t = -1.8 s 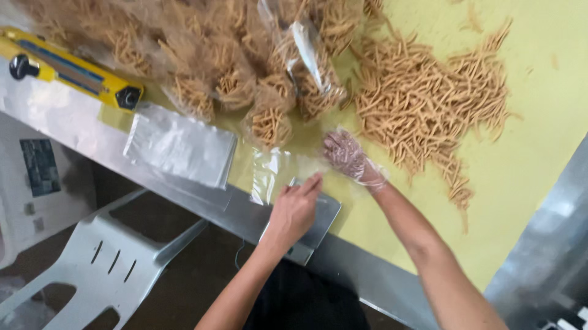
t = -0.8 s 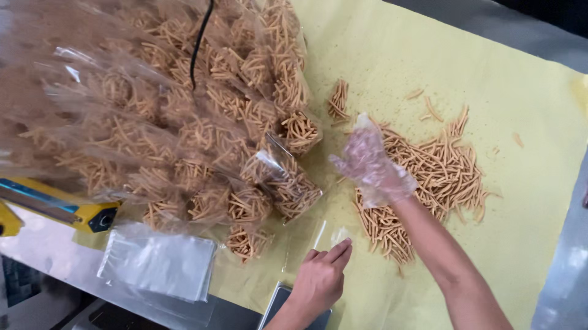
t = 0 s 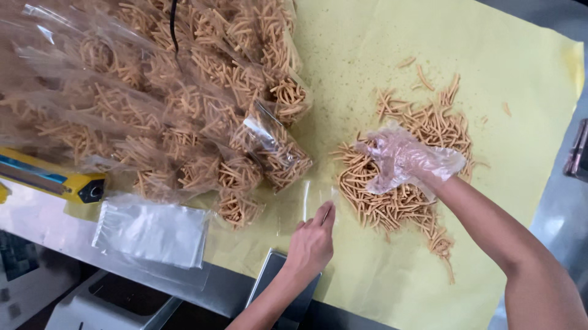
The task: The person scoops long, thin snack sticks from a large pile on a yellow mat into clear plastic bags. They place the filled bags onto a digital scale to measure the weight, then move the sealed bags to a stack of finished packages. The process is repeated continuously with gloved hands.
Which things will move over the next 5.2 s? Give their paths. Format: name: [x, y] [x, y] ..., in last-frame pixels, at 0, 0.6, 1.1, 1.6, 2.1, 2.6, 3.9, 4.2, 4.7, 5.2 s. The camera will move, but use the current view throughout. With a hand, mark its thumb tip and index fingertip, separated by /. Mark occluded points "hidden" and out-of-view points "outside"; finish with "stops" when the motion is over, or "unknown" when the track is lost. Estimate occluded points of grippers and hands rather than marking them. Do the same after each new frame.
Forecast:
clear plastic snack bag: [308, 204] [335, 214] [344, 209] [390, 221] [392, 226] [402, 231] [374, 228] [385, 232] [386, 235] [364, 291]
left hand: [322, 237]/[330, 209] [364, 226]/[370, 203] [387, 222]/[399, 202] [408, 246]/[414, 198] [387, 250]/[395, 208] [395, 248]/[401, 206] [355, 229]/[369, 203] [366, 235]/[393, 203] [378, 240]/[405, 213] [345, 308]/[367, 277]
right hand: [373, 185]/[360, 143] [406, 194]/[411, 166] [457, 216]/[451, 205] [478, 246]/[494, 213] [398, 211]/[441, 182] [428, 215]/[429, 194] [379, 222]/[408, 207] [390, 202]/[404, 190] [429, 247]/[467, 236] [450, 303]/[449, 290]

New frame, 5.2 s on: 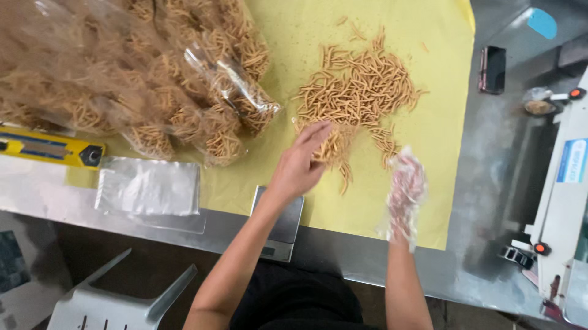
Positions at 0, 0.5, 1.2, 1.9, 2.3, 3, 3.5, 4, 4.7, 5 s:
clear plastic snack bag: [329, 145] [285, 198] [279, 210] [273, 216] [275, 207] [275, 205] [272, 216] [269, 216] stops
left hand: [317, 165]/[328, 131] [286, 213]/[293, 181] [276, 234]/[279, 208] [268, 233]/[267, 217] [277, 232]/[283, 209] [279, 224]/[283, 207] [260, 223]/[268, 202] [261, 226]/[269, 208] [255, 228]/[261, 210] [256, 226]/[261, 211]
right hand: [401, 169]/[400, 161] [372, 212]/[373, 209] [358, 206]/[358, 203] [315, 221]/[314, 212] [288, 221]/[282, 207] [286, 218]/[280, 208] [287, 228]/[288, 223] [341, 163]/[344, 147] [301, 233]/[302, 225] [365, 181]/[371, 176]

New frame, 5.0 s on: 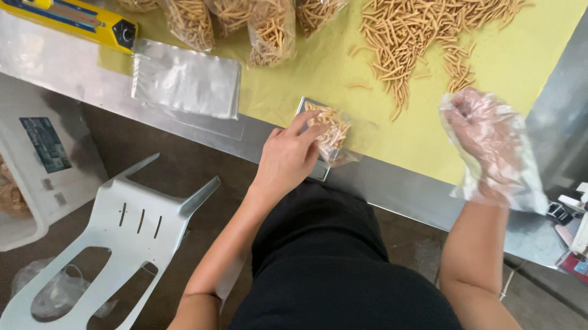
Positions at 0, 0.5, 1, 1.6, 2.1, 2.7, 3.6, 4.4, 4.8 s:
clear plastic snack bag: [330, 132] [328, 126] [326, 128] [330, 130] [331, 128] [331, 128] [327, 126] [303, 29] [312, 37]
left hand: [313, 145]/[323, 128] [306, 148]/[315, 129] [309, 145]/[318, 126] [313, 150]/[321, 129] [309, 150]/[314, 130] [307, 149]/[313, 128] [334, 156]/[340, 151] [287, 34]/[284, 12] [231, 114]/[217, 105]
right hand: [444, 111]/[450, 107] [388, 91]/[399, 94] [405, 120]/[416, 115] [360, 153]/[363, 139] [406, 93]/[411, 94] [403, 111]/[404, 113] [374, 96]/[374, 94] [392, 124]/[393, 125] [380, 138]/[379, 138]

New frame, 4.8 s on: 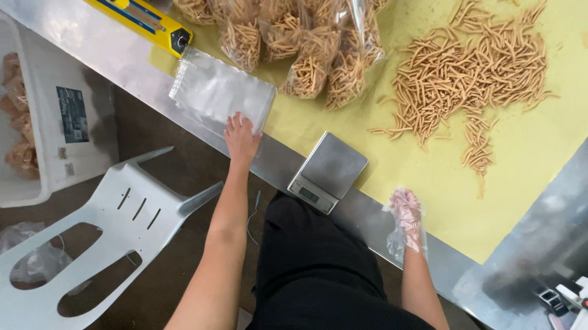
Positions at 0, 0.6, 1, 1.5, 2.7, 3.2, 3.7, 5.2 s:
clear plastic snack bag: [223, 92] [229, 96] [231, 99] [403, 97] [451, 95] [483, 91] [468, 84] [459, 84]
left hand: [260, 135]/[250, 125] [253, 123]/[251, 115] [232, 134]/[232, 136] [388, 134]/[412, 113] [467, 129]/[489, 100] [450, 114]/[472, 74] [435, 107]/[463, 66] [434, 110]/[458, 65]
right hand: [396, 190]/[395, 190] [389, 175]/[400, 161] [402, 121]/[395, 104] [547, 75]/[564, 85] [490, 123]/[531, 119] [449, 185]/[509, 169] [437, 132]/[463, 90] [530, 150]/[557, 161]

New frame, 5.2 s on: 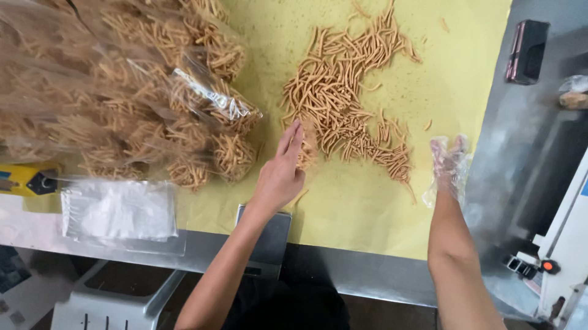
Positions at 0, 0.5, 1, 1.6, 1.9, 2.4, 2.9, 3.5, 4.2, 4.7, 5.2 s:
clear plastic snack bag: [306, 148] [316, 150] [327, 140] [305, 192] [276, 242] [266, 256] [254, 258] [247, 273] [259, 246] [304, 24] [219, 14]
left hand: [300, 174]/[302, 124] [298, 162]/[321, 121] [320, 165]/[343, 126] [287, 232]/[301, 193] [259, 293]/[277, 258] [246, 303]/[254, 270] [240, 312]/[239, 295] [212, 309]/[211, 303] [250, 284]/[254, 257] [278, 31]/[275, 6] outside/[165, 5]
right hand: [433, 136]/[461, 135] [335, 147]/[341, 122] [398, 131]/[406, 126] [388, 224]/[409, 208] [335, 223]/[336, 211] [317, 185]/[316, 180] [328, 215]/[333, 216] [316, 280]/[317, 273] [344, 228]/[345, 224] [348, 204]/[349, 199] [353, 215]/[357, 210]

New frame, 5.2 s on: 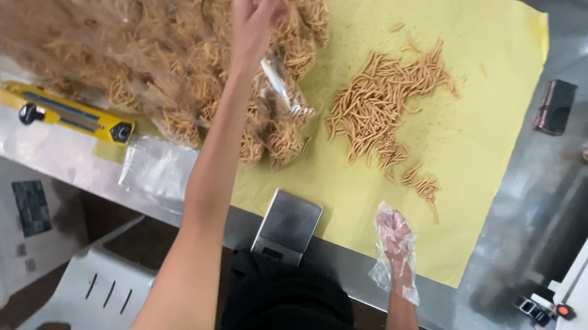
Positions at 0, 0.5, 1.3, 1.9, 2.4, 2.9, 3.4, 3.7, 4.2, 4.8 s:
clear plastic snack bag: [303, 18] hidden hidden outside stops
clear plastic snack bag: hidden [172, 157] [171, 162] [215, 178] [289, 184] [346, 146] [349, 114] [353, 119] [365, 133] [382, 128]
left hand: outside/[274, 1] [211, 187]/[198, 179] [166, 177]/[170, 177] [224, 225]/[237, 206] [286, 215]/[298, 189] [353, 173]/[365, 146] [364, 135]/[371, 116] [360, 138]/[366, 118] [371, 148]/[382, 136] [380, 150]/[392, 110]
right hand: [380, 217]/[384, 214] [344, 211]/[350, 204] [399, 211]/[419, 202] [437, 174]/[433, 171] [351, 183]/[381, 163] [416, 88]/[440, 73] [441, 55]/[409, 47] [381, 126]/[393, 94] [431, 136]/[439, 127] [399, 190]/[437, 167]

